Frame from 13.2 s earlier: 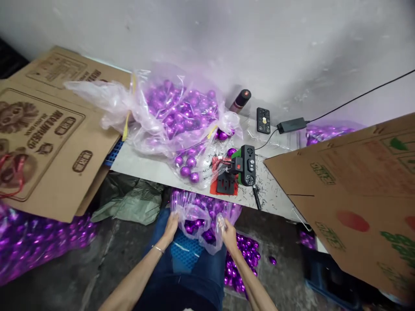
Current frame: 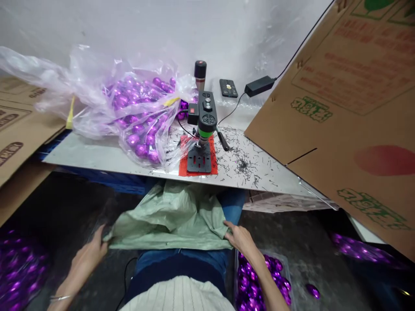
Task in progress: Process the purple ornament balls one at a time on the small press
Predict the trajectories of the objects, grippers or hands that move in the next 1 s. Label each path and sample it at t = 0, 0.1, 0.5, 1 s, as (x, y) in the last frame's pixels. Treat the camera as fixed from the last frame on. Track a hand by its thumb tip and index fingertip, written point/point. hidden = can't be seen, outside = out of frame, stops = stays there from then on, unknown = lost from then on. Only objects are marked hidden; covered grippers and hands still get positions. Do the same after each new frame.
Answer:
green woven sack: (174, 221) (178, 219) (196, 210) (200, 199)
left hand: (109, 231)/(109, 222) (111, 229)/(111, 210) (182, 204)/(188, 196) (173, 182)/(173, 190)

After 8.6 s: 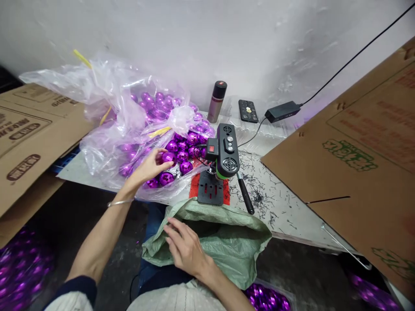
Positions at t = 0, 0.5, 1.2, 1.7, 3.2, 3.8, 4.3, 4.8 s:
shiny purple ornament ball: (168, 158) (194, 184) (213, 184) stops
black press lever: (246, 196) (246, 196) (246, 196) (246, 196) (240, 205) (235, 205) stops
left hand: (174, 164)/(170, 154) (195, 182)/(191, 179) (216, 191)/(210, 177) stops
right hand: (169, 239)/(162, 228) (190, 248)/(182, 238) (206, 242)/(198, 231) (234, 206)/(254, 190) (237, 199)/(230, 208) (236, 204)/(226, 208) stops

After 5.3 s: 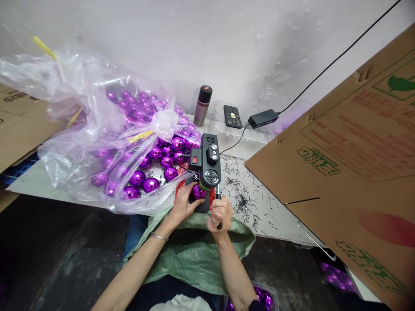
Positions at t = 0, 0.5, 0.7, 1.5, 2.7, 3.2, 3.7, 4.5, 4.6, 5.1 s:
shiny purple ornament ball: (199, 192) (199, 191) (199, 191) (199, 191) (199, 191) (198, 189) (191, 234) hidden hidden hidden
shiny purple ornament ball: (171, 174) (171, 174) (171, 174) (171, 174) (171, 174) (171, 174) (171, 174) (172, 167) (165, 167) (184, 188)
black press lever: (219, 213) (218, 214) (218, 214) (217, 213) (214, 212) (232, 209) (230, 212) (226, 212) stops
left hand: (202, 197)/(197, 184) (202, 197)/(198, 183) (202, 197)/(197, 183) (202, 197)/(197, 183) (202, 197)/(197, 183) (202, 197)/(197, 182) (194, 247)/(193, 220) (175, 175)/(174, 161) (170, 170)/(169, 162) (186, 190)/(183, 180)
right hand: (219, 212)/(211, 218) (219, 213)/(209, 217) (219, 213)/(210, 218) (216, 214)/(209, 218) (210, 214)/(204, 213) (225, 199)/(219, 212) (225, 199)/(217, 213) (221, 201)/(215, 213) stops

